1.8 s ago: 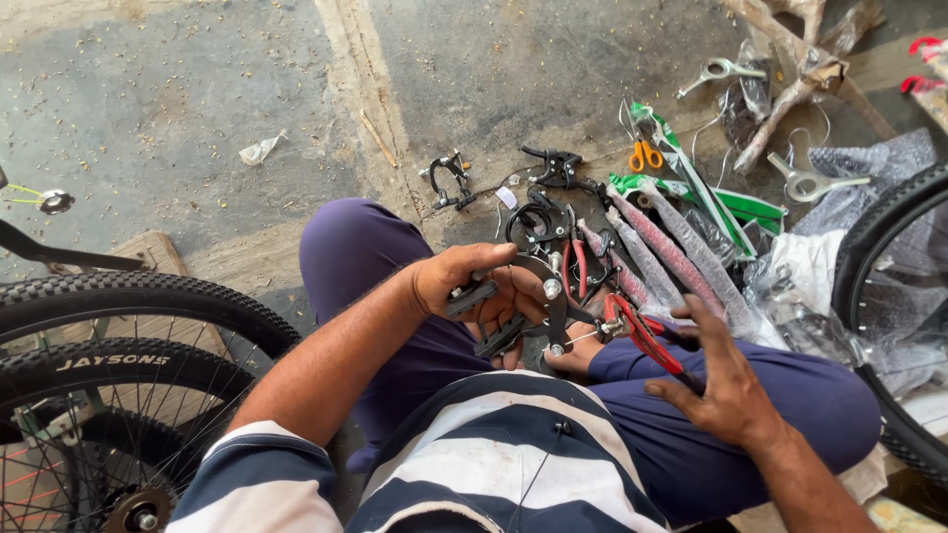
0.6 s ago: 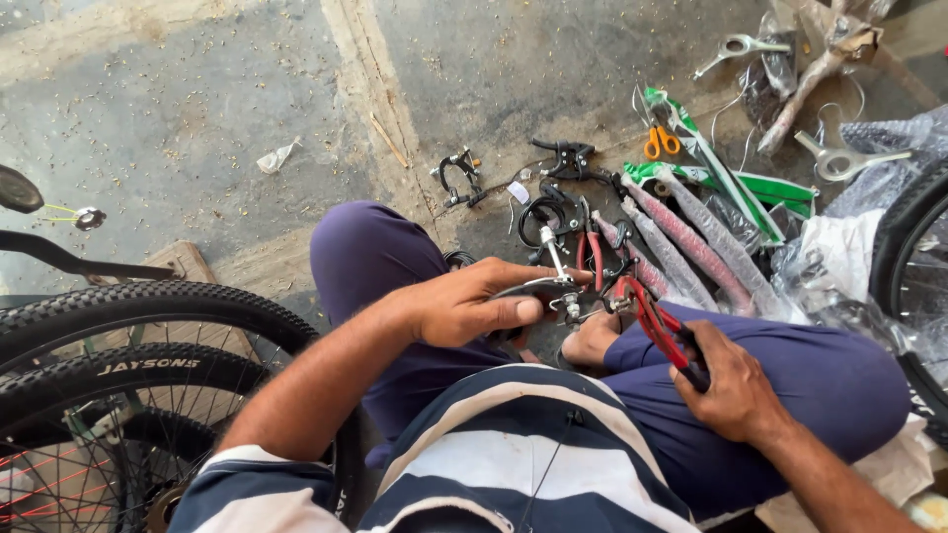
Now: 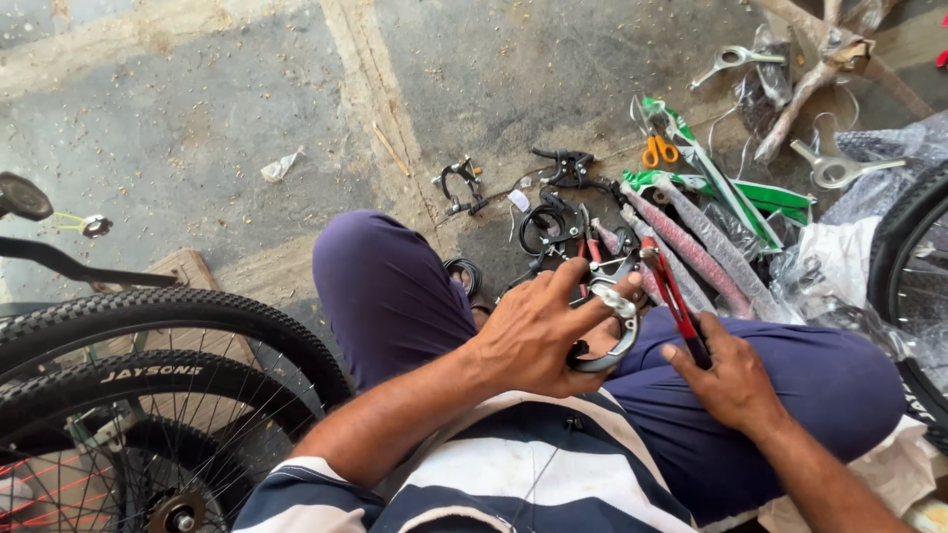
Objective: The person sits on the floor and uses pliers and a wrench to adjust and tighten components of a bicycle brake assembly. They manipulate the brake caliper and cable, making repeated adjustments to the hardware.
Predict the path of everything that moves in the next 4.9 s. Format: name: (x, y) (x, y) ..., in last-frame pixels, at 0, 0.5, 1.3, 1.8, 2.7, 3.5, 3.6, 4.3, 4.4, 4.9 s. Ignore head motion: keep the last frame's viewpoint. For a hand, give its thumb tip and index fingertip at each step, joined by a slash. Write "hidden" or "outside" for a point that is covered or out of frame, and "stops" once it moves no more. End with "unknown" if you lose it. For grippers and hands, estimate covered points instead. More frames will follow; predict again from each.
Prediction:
black and silver brake caliper: (607, 314) (549, 264) (546, 279) (543, 278) (522, 202) (518, 215) (518, 221) (544, 224) (545, 236) (542, 209)
large red and black slip-joint pliers: (674, 301) (689, 222) (680, 182) (716, 208) (536, 284) (636, 243) (633, 251) (635, 262) stops
left hand: (603, 375)/(634, 276) (544, 293)/(575, 241) (533, 301)/(574, 254) (535, 306)/(566, 249) (496, 213)/(532, 197) (480, 217)/(556, 205) (481, 219)/(552, 211) (524, 250)/(556, 214) (536, 259)/(559, 214) (521, 221)/(541, 199)
right hand: (665, 353)/(680, 329) (642, 306)/(646, 277) (623, 276)/(623, 233) (640, 286)/(643, 241) (532, 311)/(552, 295) (649, 297)/(645, 238) (655, 305)/(651, 253) (649, 315)/(660, 290) (646, 324)/(658, 302) (630, 311)/(627, 276)

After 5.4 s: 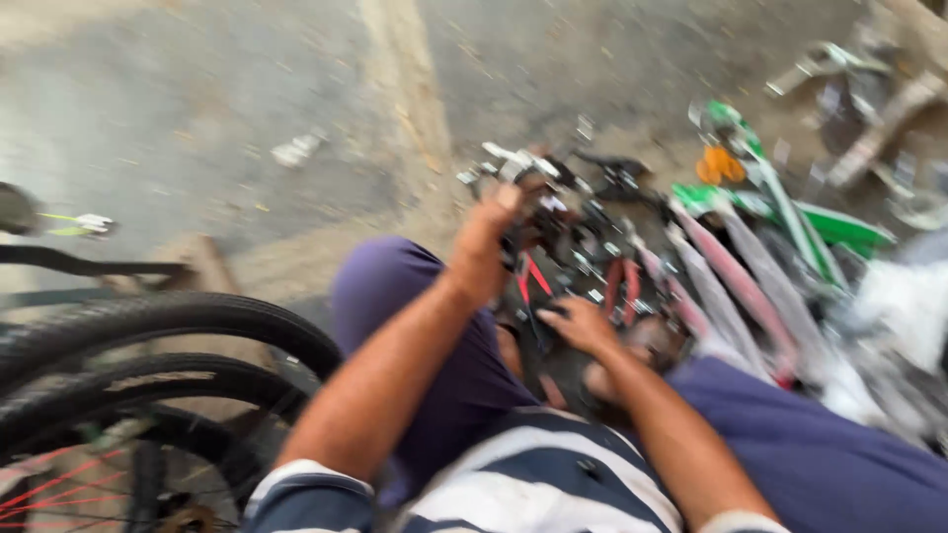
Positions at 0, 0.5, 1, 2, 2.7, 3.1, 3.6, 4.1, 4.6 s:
black and silver brake caliper: (526, 181) (552, 223) (548, 203) (584, 230) (517, 227) (525, 221) (537, 216) (543, 207) (553, 206)
small red-handled cutting pliers: (622, 281) (619, 271) (625, 258) (583, 296) stops
silver bent socket wrench: (584, 334) (584, 334) (584, 334) hidden hidden hidden hidden hidden (591, 264)
left hand: (509, 193)/(539, 156) (542, 270)/(562, 192) (525, 233)/(556, 166) (460, 157)/(504, 170) (539, 256)/(525, 210) (559, 248)/(544, 197) (568, 233)/(543, 187) (566, 221)/(546, 181) (543, 192)/(559, 175)
right hand: (533, 301)/(548, 285) (618, 291)/(635, 277) (606, 257)/(608, 278) (636, 239)/(636, 212) (522, 315)/(540, 285) (536, 339)/(540, 340) (545, 360)/(546, 352) (538, 330)/(541, 324) (586, 267)/(579, 261)

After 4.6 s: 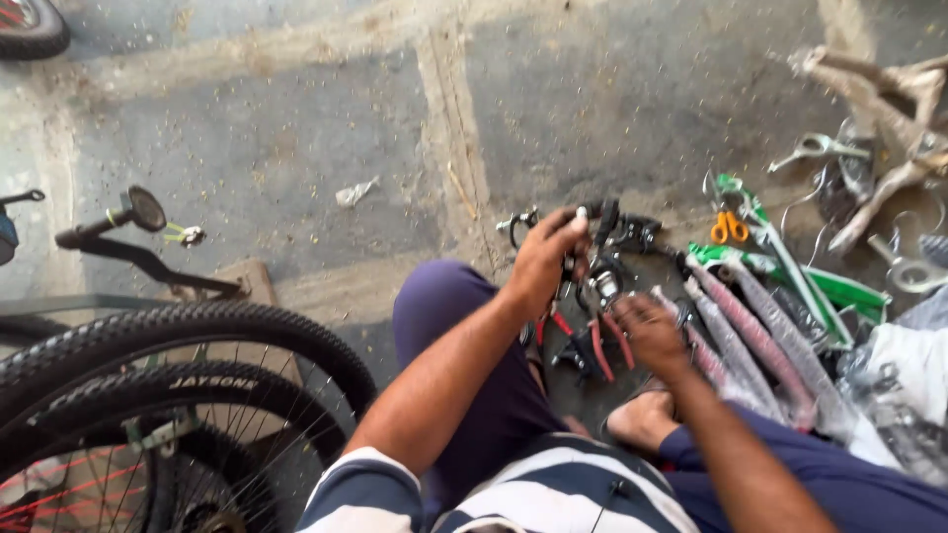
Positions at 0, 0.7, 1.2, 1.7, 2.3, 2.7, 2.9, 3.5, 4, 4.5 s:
black and silver brake caliper: (591, 241) (599, 263) (615, 259) (612, 263) (630, 261) (626, 272) (621, 259) (617, 270) stops
silver bent socket wrench: (619, 301) (623, 315) (656, 324) (638, 299) (622, 343) (650, 310) (654, 294) (738, 247) (647, 311) (737, 263)
left hand: (584, 227)/(596, 216) (597, 239)/(615, 229) (617, 254)/(629, 233) (593, 223)/(627, 242) (618, 258)/(624, 267) (620, 263)/(609, 253) (605, 248)/(608, 241) (618, 254)/(630, 253) (613, 262)/(631, 259) (619, 264)/(633, 260)
right hand: (613, 306)/(605, 302) (616, 311)/(615, 306) (609, 314)/(618, 300) (625, 288)/(623, 281) (642, 293)/(613, 306) (642, 287)/(645, 283) (639, 277)/(631, 273) (638, 296)/(648, 284) (626, 298)/(623, 300) (631, 301)/(641, 291)

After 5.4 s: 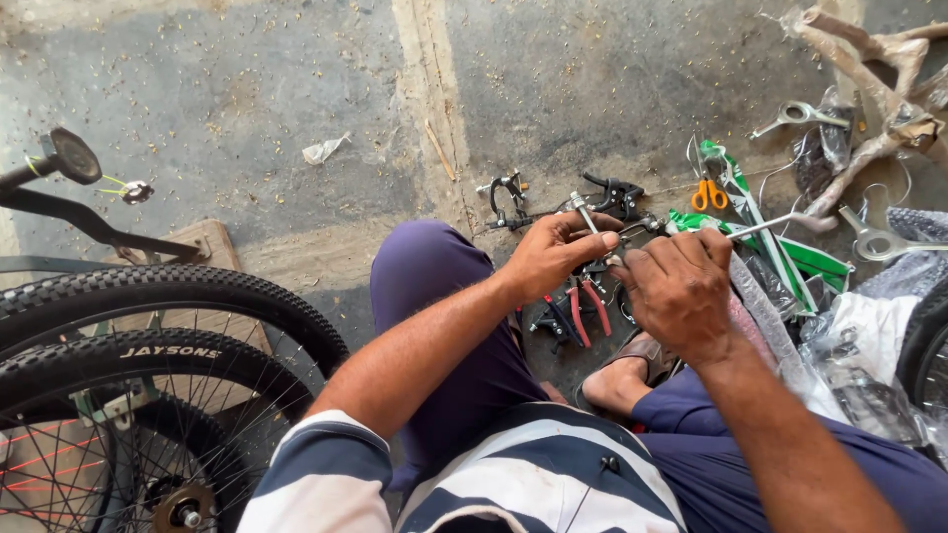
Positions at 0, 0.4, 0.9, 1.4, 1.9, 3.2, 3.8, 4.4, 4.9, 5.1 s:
black and silver brake caliper: (601, 241) (603, 243) (603, 247) (603, 249) (600, 247) (605, 224) (597, 227) (616, 276) (594, 250) (594, 250)
silver bent socket wrench: (726, 237) (643, 295) (734, 250) (709, 264) (730, 245) (630, 318) (629, 319) (676, 294) (659, 276) (653, 278)
left hand: (608, 238)/(621, 229) (612, 242)/(626, 237) (608, 247)/(623, 239) (606, 243)/(621, 237) (604, 245)/(619, 239) (574, 212)/(612, 227) (602, 243)/(592, 256) (569, 220)/(573, 200) (602, 278)/(602, 254) (594, 276)/(595, 234)
right hand: (616, 269)/(630, 264) (619, 283)/(623, 284) (611, 275)/(631, 271) (623, 291)/(633, 277) (633, 282)/(632, 264) (626, 274)/(609, 272) (630, 261)/(616, 269) (634, 300)/(636, 277) (640, 295)/(667, 276) (630, 292)/(636, 277)

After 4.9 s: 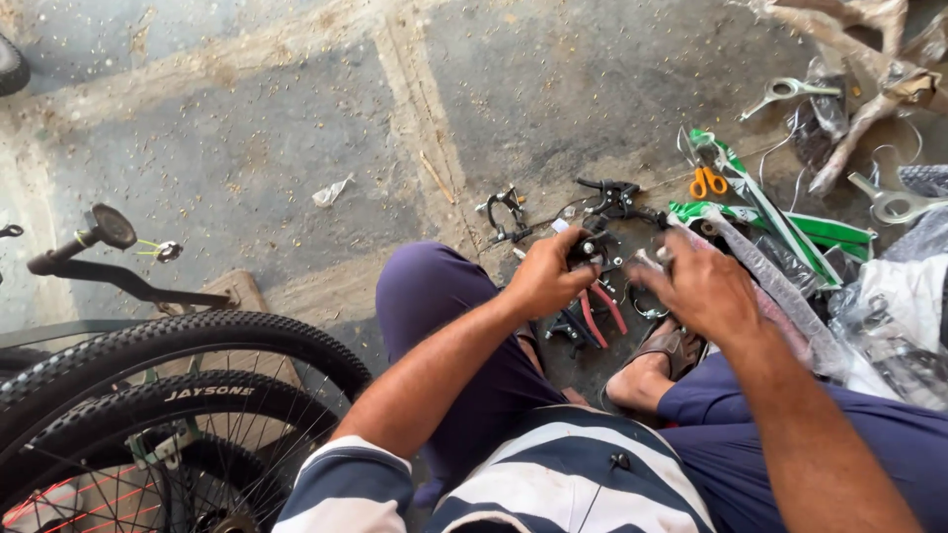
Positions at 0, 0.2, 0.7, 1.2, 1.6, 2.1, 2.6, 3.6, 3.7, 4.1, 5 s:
black and silver brake caliper: (587, 249) (587, 248) (591, 247) (605, 276) (614, 270) (562, 307) (640, 321) (603, 318) (611, 355) (624, 321) (621, 332)
silver bent socket wrench: (655, 265) (649, 268) (629, 278) (628, 289) (643, 291) (755, 351) (659, 363) (715, 352) (720, 340) (706, 336) (688, 358)
left hand: (597, 274)/(596, 251) (590, 273)/(586, 234) (587, 284)/(590, 231) (604, 310)/(614, 262) (622, 323)/(635, 259) (562, 348)/(603, 305) (637, 370)/(653, 310) (588, 373)/(624, 334) (591, 386)/(632, 352) (621, 383)/(640, 300) (610, 390)/(641, 292)
right hand: (638, 286)/(663, 264) (627, 285)/(632, 269) (608, 272)/(613, 267) (609, 282)/(621, 280) (640, 290)/(633, 305) (749, 378)/(758, 353) (661, 351)/(651, 322) (638, 371)/(634, 356) (641, 382)/(647, 362) (645, 342)/(640, 318) (654, 355)/(632, 335)

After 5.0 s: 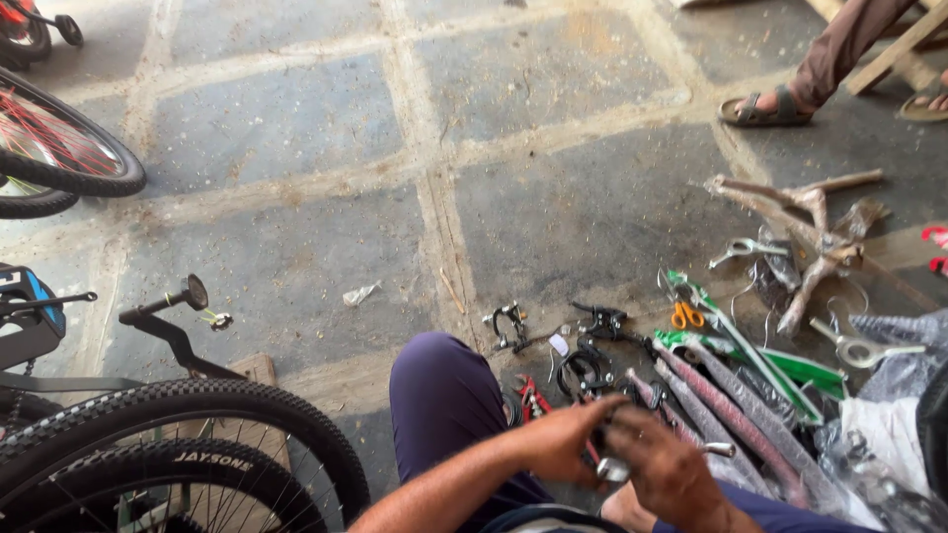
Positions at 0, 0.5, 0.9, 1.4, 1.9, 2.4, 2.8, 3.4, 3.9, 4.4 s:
black and silver brake caliper: (607, 429) (608, 393) (605, 386) (595, 378) (588, 386) (594, 379) (592, 373) (594, 371) (596, 385) (590, 395)
silver bent socket wrench: (670, 459) (663, 426) (679, 411) (661, 396) (694, 373) (697, 366) (644, 380) (634, 395) (636, 414) (695, 401)
left hand: (597, 487)/(624, 392) (597, 370)/(623, 373) (598, 373)/(618, 376) (585, 364)/(602, 359) (596, 381)/(601, 372) (601, 381)/(605, 373) (600, 371)/(602, 366) (607, 381)/(609, 376) (603, 384)/(606, 377) (605, 398)/(607, 394)
right hand: (639, 457)/(617, 433) (624, 405)/(640, 388) (634, 402)/(627, 366) (626, 408)/(637, 380) (608, 392)/(626, 400) (633, 412)/(639, 411) (628, 399)/(630, 389) (620, 402)/(628, 397) (613, 406)/(620, 410) (608, 407)/(622, 412)

